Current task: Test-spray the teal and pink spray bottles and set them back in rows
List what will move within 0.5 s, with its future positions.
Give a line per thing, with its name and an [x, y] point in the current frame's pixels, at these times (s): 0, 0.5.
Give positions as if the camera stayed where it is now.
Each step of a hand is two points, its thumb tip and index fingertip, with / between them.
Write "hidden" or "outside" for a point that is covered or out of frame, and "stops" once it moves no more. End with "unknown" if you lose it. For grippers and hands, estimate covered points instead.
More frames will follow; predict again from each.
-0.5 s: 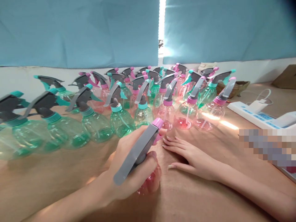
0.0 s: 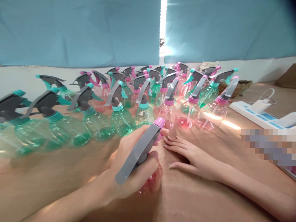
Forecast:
left hand: [153, 153]/[167, 142] [153, 154]/[163, 138]

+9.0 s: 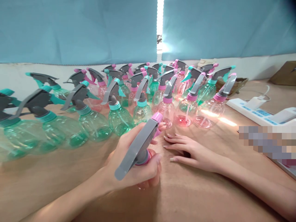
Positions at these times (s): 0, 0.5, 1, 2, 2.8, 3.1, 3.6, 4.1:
pink spray bottle with grey trigger: hidden hidden [151, 158] [223, 127] [217, 106] [220, 106] [223, 111] [223, 111]
right hand: [173, 163]/[163, 148] [172, 162]/[162, 148] [176, 172]/[164, 144] [252, 145]/[251, 121] [228, 112]/[229, 102] [230, 112]/[229, 102] [186, 161]/[182, 152] [61, 197]/[56, 184]

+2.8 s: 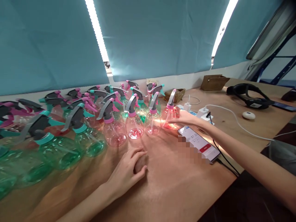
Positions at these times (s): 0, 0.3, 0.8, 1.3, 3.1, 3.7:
pink spray bottle with grey trigger: [170, 115] [171, 116] [167, 123] stops
teal spray bottle with grey trigger: outside outside outside outside outside [53, 214]
left hand: [144, 166]/[147, 155] [140, 168]/[144, 155] [96, 187]/[104, 174] outside outside [78, 178]/[77, 166]
right hand: [168, 122]/[170, 113] [168, 122]/[169, 113] [125, 181]/[124, 173] outside outside outside/[64, 185]

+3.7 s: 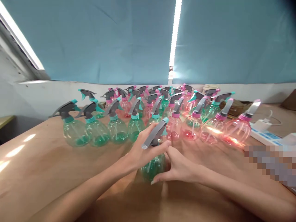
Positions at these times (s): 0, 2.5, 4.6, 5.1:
teal spray bottle with grey trigger: [153, 159] [157, 150] stops
left hand: [171, 143]/[169, 135] [163, 141]/[166, 133] [162, 144]/[163, 138] [161, 145]/[162, 139]
right hand: [154, 186]/[148, 146] [170, 170]/[163, 149] stops

